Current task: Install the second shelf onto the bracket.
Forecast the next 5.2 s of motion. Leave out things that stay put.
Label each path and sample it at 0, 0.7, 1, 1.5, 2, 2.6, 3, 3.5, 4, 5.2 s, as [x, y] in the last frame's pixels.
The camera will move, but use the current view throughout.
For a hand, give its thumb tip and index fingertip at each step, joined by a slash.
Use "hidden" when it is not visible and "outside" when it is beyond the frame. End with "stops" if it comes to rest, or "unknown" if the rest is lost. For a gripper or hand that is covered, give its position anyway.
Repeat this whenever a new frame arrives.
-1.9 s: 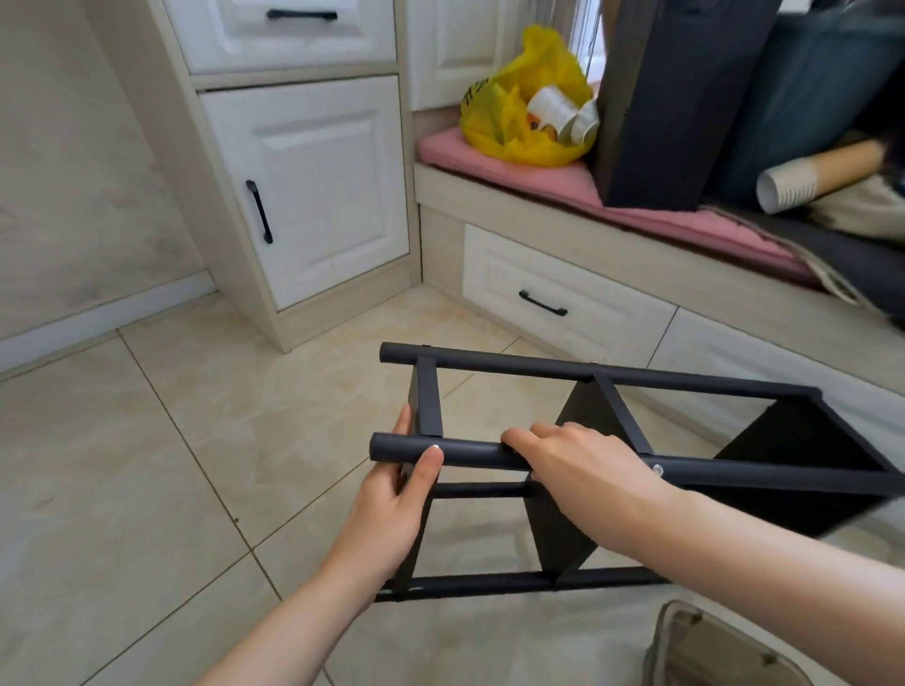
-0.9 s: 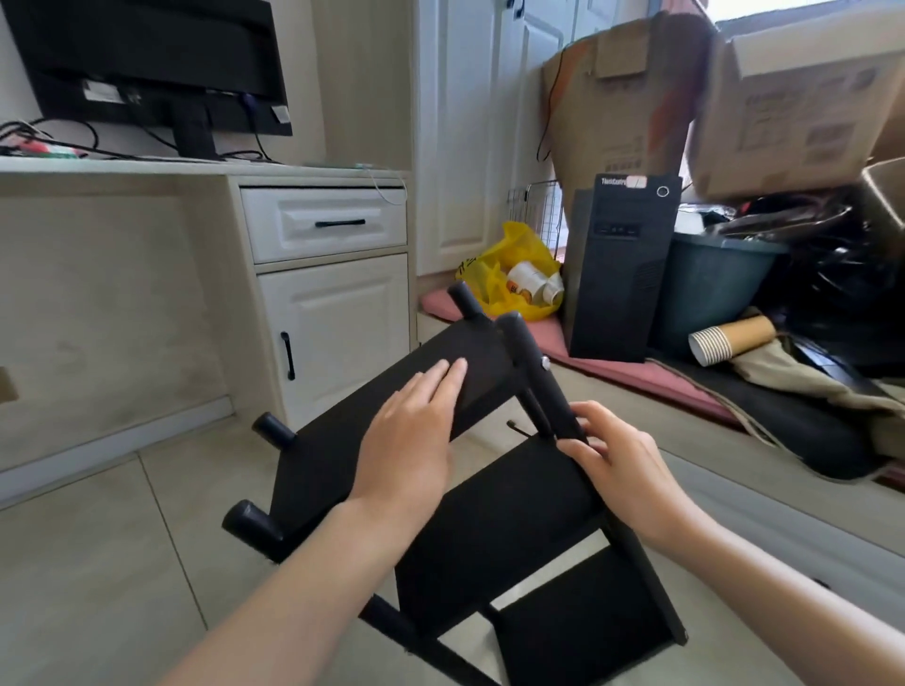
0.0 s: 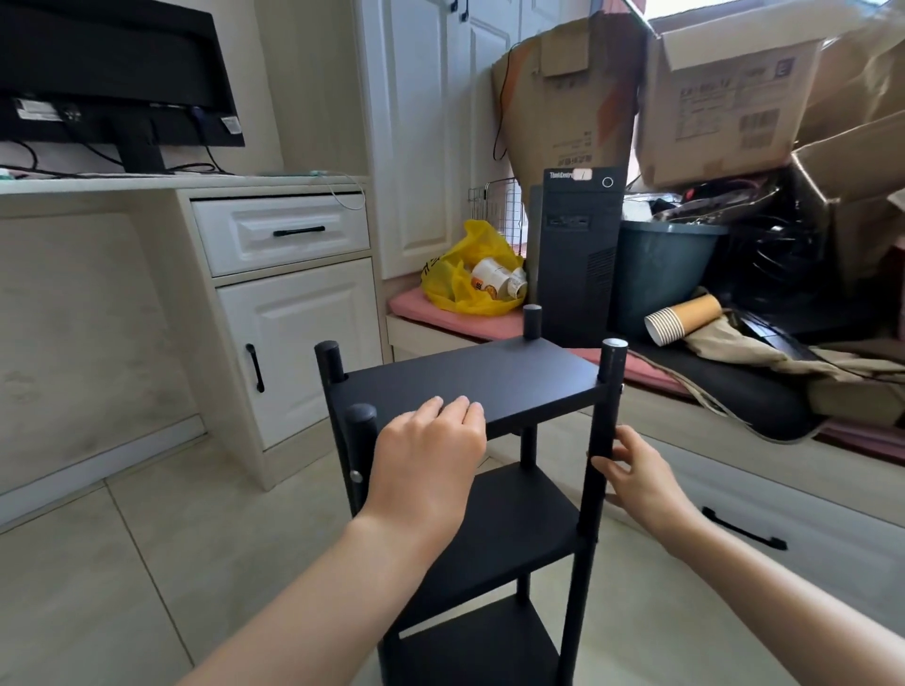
black three-tier shelf rack: [488, 530] [467, 543] [468, 540] [502, 554] [576, 560] [570, 563] [577, 550] [584, 562] [594, 544] [614, 571]
left hand: [418, 510]/[461, 458] [354, 407]/[378, 427] [363, 412]/[374, 428] [481, 447]/[486, 443] [581, 446]/[559, 436] [435, 460]/[448, 481] [520, 413]/[530, 432] [578, 437]/[598, 460] [645, 441]/[662, 457] [643, 458]/[673, 463]
right hand: [596, 462]/[588, 438] [530, 426]/[530, 442] [519, 422]/[502, 427] [594, 401]/[568, 412] [672, 427]/[624, 441] [624, 481]/[644, 431] [661, 466]/[658, 432] [717, 432]/[735, 410] [727, 444]/[717, 417] [700, 470]/[703, 438]

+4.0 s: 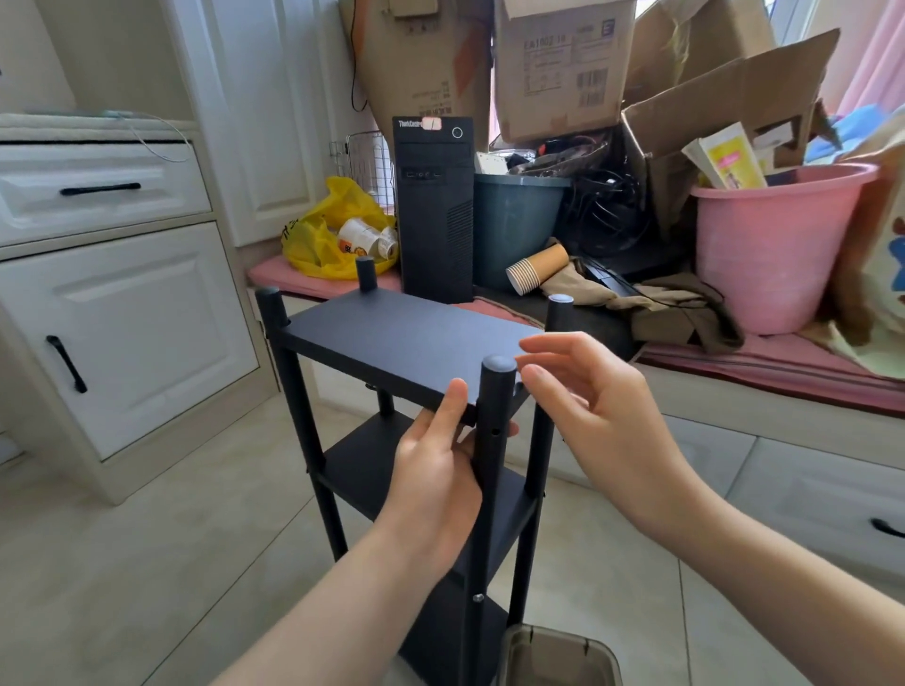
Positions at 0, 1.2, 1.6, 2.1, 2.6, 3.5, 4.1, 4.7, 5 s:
black three-tier shelf rack: [424, 488] [436, 509] [438, 506] [455, 515] [461, 527] [487, 534] [462, 532] [441, 531] [441, 524]
silver bolt: hidden hidden hidden hidden outside hidden hidden [597, 607] [657, 485]
left hand: [462, 382]/[489, 394] [463, 398]/[498, 399] [497, 399]/[524, 399] [545, 434]/[560, 412] [545, 435]/[563, 425] [543, 441]/[566, 439] [544, 443]/[560, 437] [532, 427]/[557, 422] [523, 418]/[540, 419]
right hand: [525, 373]/[517, 348] [502, 400]/[501, 370] [540, 394]/[531, 361] [587, 402]/[590, 379] [601, 641]/[598, 637] outside outside [586, 592]/[587, 577] [615, 500]/[638, 491]

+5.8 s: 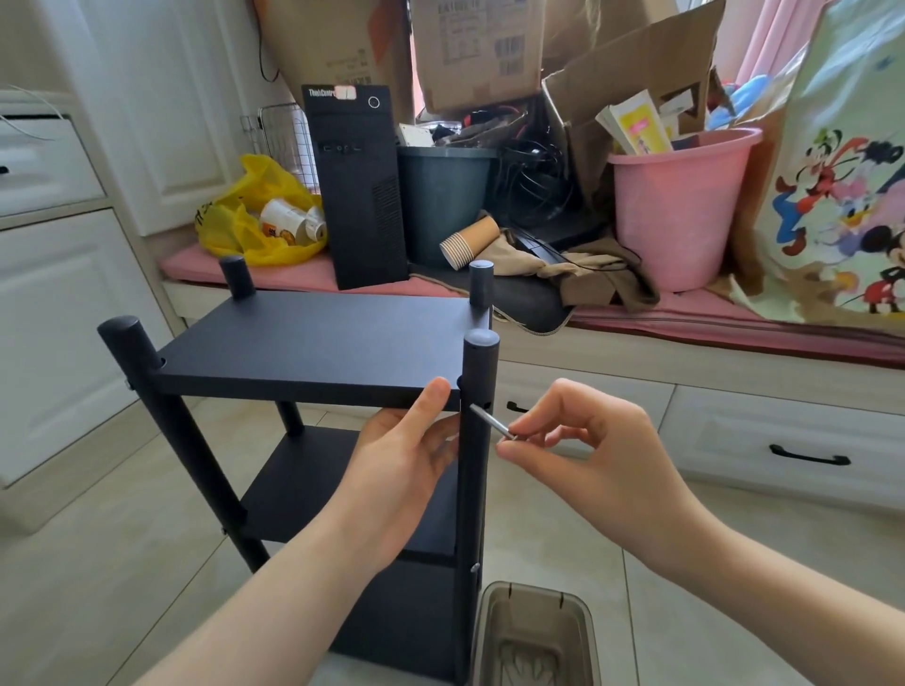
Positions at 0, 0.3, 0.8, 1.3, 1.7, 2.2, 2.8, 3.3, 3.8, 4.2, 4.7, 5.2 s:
silver bolt: [492, 421] [506, 419] [501, 414] [496, 411] [487, 409] [486, 408] [479, 412] [468, 420] [474, 419] [474, 415] [473, 411] [473, 421]
left hand: [444, 383]/[461, 393] [440, 379]/[458, 390] [437, 382]/[460, 394] [440, 379]/[463, 390] [439, 380]/[467, 387] [438, 379]/[467, 386] [438, 380]/[468, 385] [438, 384]/[464, 381] [438, 380]/[467, 381] [436, 376]/[462, 373] [433, 376]/[457, 368] [439, 389]/[461, 387]
right hand: [497, 450]/[519, 440] [509, 442]/[528, 434] [501, 437]/[519, 431] [486, 428]/[508, 422] [478, 424]/[501, 418] [472, 419]/[500, 385] [482, 424]/[462, 364] [489, 411]/[464, 375] [490, 414]/[462, 374] [490, 414]/[464, 368] [483, 423]/[464, 374] [492, 429]/[466, 398]

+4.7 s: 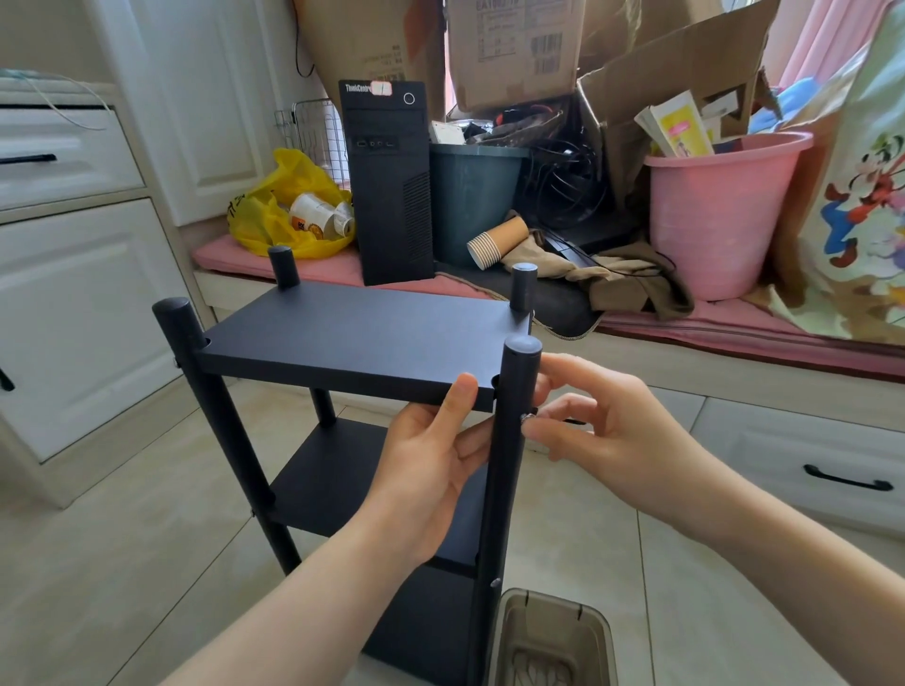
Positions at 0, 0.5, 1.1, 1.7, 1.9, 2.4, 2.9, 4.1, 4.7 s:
black three-tier shelf rack: [382, 485] [381, 491] [365, 498] [370, 498] [372, 495] [389, 499] [400, 485] [428, 488] [418, 488]
left hand: [472, 378]/[495, 370] [478, 391]/[497, 389] [484, 395]/[503, 401] [487, 396]/[505, 395] [488, 395]/[507, 399] [503, 409]/[459, 459] [542, 417]/[506, 370] [543, 412]/[510, 373] [503, 414]/[476, 385]
right hand: [521, 428]/[503, 377] [529, 435]/[506, 401] [527, 442]/[510, 400] [525, 430]/[505, 379] [522, 429]/[505, 373] [524, 422]/[508, 372] [543, 407]/[513, 376] [498, 368]/[473, 405] [497, 374]/[467, 398]

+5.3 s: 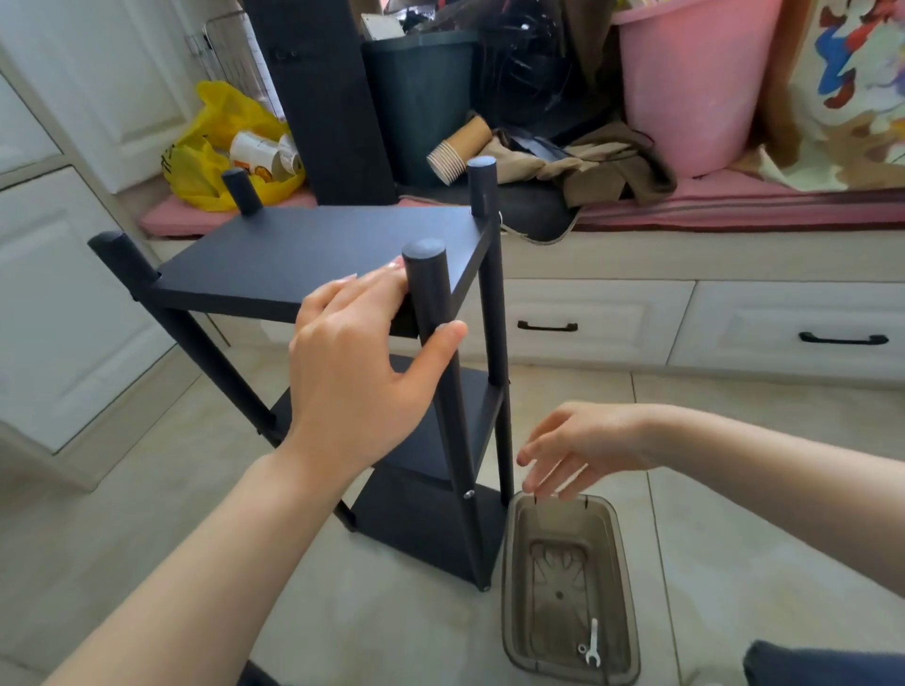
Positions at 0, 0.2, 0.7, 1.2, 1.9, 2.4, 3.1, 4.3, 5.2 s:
black three-tier shelf rack: [396, 417] [409, 414] [422, 407] [416, 413] [402, 418] [365, 406] [288, 363] [306, 466] [297, 499]
silver bolt: hidden [439, 329] [437, 329] [436, 326] [438, 320] hidden hidden hidden [198, 607]
left hand: [455, 313]/[429, 286] [455, 313]/[431, 282] [452, 311]/[426, 292] [449, 310]/[424, 289] [451, 303]/[427, 279] [462, 297]/[430, 274] [262, 170]/[260, 181] [148, 525]/[176, 513] [204, 608]/[186, 581]
right hand: [524, 456]/[523, 466] [541, 518]/[544, 530] [561, 635]/[557, 625] [569, 623]/[556, 601] [538, 532]/[542, 547] [493, 353]/[469, 385] [343, 258]/[334, 284] [261, 445]/[273, 461] [227, 463]/[231, 475]

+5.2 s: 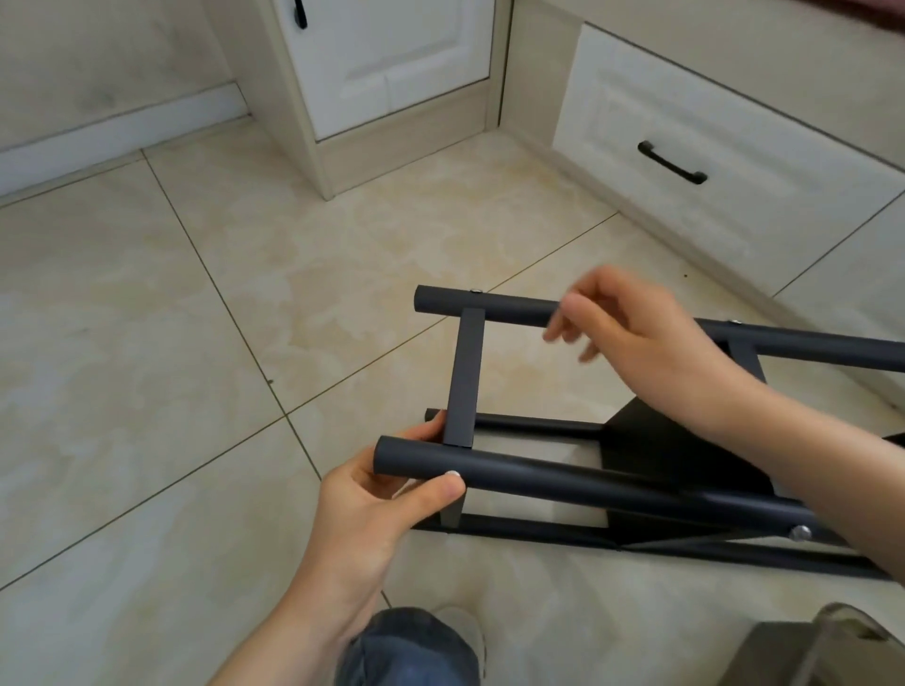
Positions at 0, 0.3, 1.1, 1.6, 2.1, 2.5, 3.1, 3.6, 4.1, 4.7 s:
black three-tier shelf rack: [679, 450] [672, 452] [668, 456] [670, 461] [669, 462] [671, 457] [693, 463] [705, 482] [713, 500] [716, 504]
silver bolt: [452, 474] [447, 492] [448, 506] [444, 513] [447, 512] [447, 509] [442, 526] [439, 563] [436, 587] [438, 591]
left hand: [467, 492]/[443, 418] [464, 513]/[446, 440] [459, 513]/[406, 487] [455, 511]/[423, 455] [461, 506]/[477, 423] [463, 500]/[475, 419] [462, 511]/[470, 431] [461, 544]/[469, 458] [462, 561]/[466, 472] [466, 565]/[466, 480]
right hand: [564, 296]/[555, 316] [489, 269]/[493, 286] [464, 269]/[472, 289] [461, 273]/[470, 291] [449, 286]/[462, 298] [502, 379]/[511, 382] [464, 458]/[457, 470] [448, 504]/[444, 514] [446, 523]/[444, 527] [449, 533]/[445, 537]

